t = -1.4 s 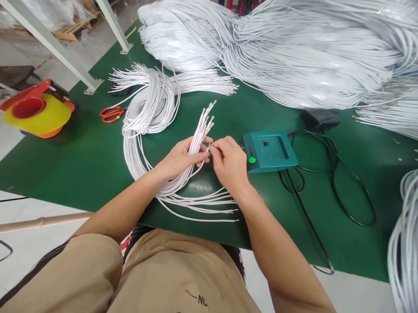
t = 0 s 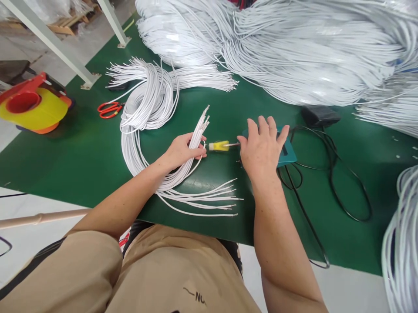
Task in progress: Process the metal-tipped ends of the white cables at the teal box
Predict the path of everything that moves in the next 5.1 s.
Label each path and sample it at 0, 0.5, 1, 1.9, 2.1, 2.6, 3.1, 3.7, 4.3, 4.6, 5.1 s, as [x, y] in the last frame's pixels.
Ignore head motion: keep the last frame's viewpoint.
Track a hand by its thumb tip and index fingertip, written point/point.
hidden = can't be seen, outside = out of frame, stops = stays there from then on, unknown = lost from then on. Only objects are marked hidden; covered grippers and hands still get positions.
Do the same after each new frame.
right hand: [242, 134]/[245, 121] [193, 173]/[195, 179] [203, 144]/[207, 149] [210, 134]/[210, 147] [209, 136]/[208, 145] [210, 141]/[208, 148] [229, 145]/[224, 145] [231, 143]/[227, 144] [199, 159]/[200, 160] [192, 173]/[195, 180] [210, 138]/[210, 144]

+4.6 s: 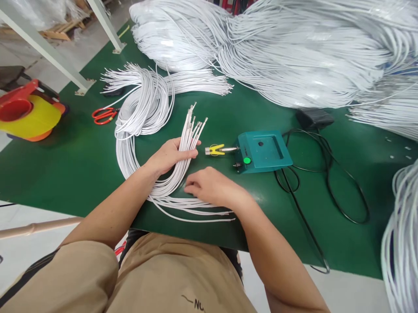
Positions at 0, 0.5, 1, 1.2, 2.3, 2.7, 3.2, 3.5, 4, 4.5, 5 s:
bundle of white cables: [186, 143] [190, 144] [187, 142] [191, 145] [191, 145] [191, 145] [194, 145] [195, 146] [189, 143] [193, 147] [188, 143]
left hand: [199, 153]/[199, 143] [206, 157]/[200, 150] [206, 154]/[196, 149] [208, 159]/[198, 153] [206, 158]/[205, 144] [205, 156]/[203, 144] [207, 158]/[204, 146] [208, 159]/[206, 148] [201, 154]/[200, 145] [205, 159]/[204, 150] [206, 154]/[198, 148]
right hand: [188, 179]/[192, 186] [205, 144]/[206, 149] [206, 140]/[206, 148] [206, 137]/[205, 150] [207, 146]/[206, 153] [225, 148]/[220, 148] [229, 147]/[220, 150] [234, 140]/[233, 134] [193, 167]/[196, 165] [209, 141]/[211, 147] [206, 142]/[202, 143]

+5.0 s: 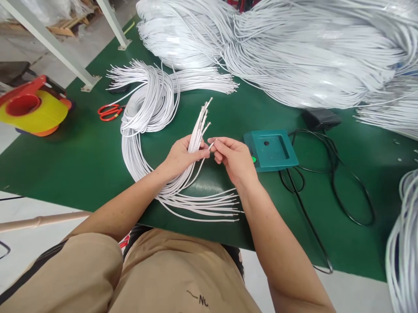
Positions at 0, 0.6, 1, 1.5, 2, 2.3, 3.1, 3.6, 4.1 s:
left hand: [212, 152]/[204, 147] [213, 155]/[204, 150] [211, 153]/[211, 136] [210, 153]/[208, 140] [211, 156]/[208, 143] [211, 158]/[210, 145] [207, 153]/[206, 143] [208, 152]/[206, 143] [211, 155]/[201, 147]
right hand: [213, 140]/[209, 142] [214, 136]/[211, 149] [212, 141]/[210, 143] [221, 147]/[218, 144] [234, 148]/[226, 151] [234, 147]/[226, 151] [198, 165]/[199, 165] [207, 157]/[209, 170] [208, 144]/[211, 150]

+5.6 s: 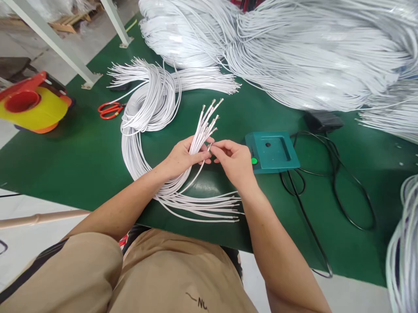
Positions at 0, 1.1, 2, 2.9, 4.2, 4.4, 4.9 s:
left hand: [212, 154]/[212, 141] [211, 157]/[212, 147] [207, 149]/[204, 140] [213, 154]/[205, 149] [212, 154]/[216, 139] [213, 154]/[217, 140] [211, 155]/[214, 145]
right hand: [211, 145]/[209, 149] [232, 146]/[226, 147] [186, 180]/[191, 185] [228, 132]/[222, 142] [216, 146]/[217, 153] [220, 139]/[214, 146] [216, 150]/[214, 160]

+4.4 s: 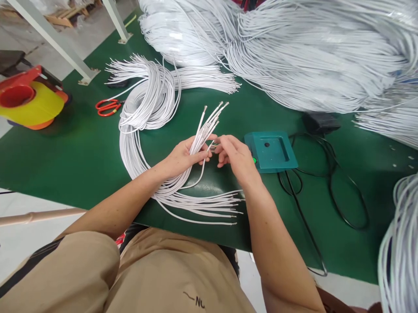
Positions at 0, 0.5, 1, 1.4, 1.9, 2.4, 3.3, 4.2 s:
left hand: [213, 153]/[216, 139] [210, 154]/[214, 144] [212, 160]/[206, 162] [214, 157]/[216, 142] [211, 154]/[215, 140] [216, 158]/[215, 144] [211, 156]/[210, 143] [209, 153]/[208, 139]
right hand: [219, 138]/[214, 145] [215, 149]/[214, 159] [213, 146]/[213, 156] [217, 139]/[214, 154] [219, 148]/[216, 155] [223, 138]/[215, 146] [234, 146]/[228, 150] [226, 144]/[223, 139]

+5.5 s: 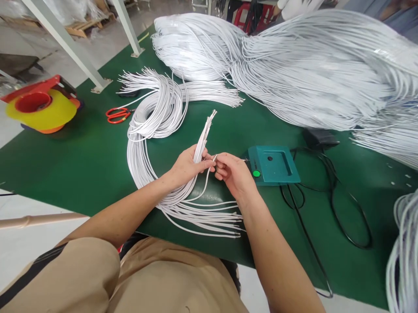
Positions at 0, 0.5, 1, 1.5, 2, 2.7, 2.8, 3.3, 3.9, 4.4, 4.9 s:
left hand: [217, 163]/[205, 157] [215, 163]/[205, 158] [216, 164]/[218, 153] [215, 164]/[214, 154] [215, 165]/[216, 157] [212, 160]/[209, 148] [211, 159]/[208, 148] [211, 160]/[210, 150] [215, 167]/[208, 157] stops
right hand: [215, 154]/[220, 163] [218, 154]/[215, 160] [218, 157]/[215, 162] [233, 159]/[228, 162] [237, 158]/[232, 156] [196, 184]/[200, 187] [196, 188]/[201, 193] [201, 165]/[204, 172] [214, 156]/[214, 160] [222, 150]/[216, 159] [221, 151]/[217, 162]

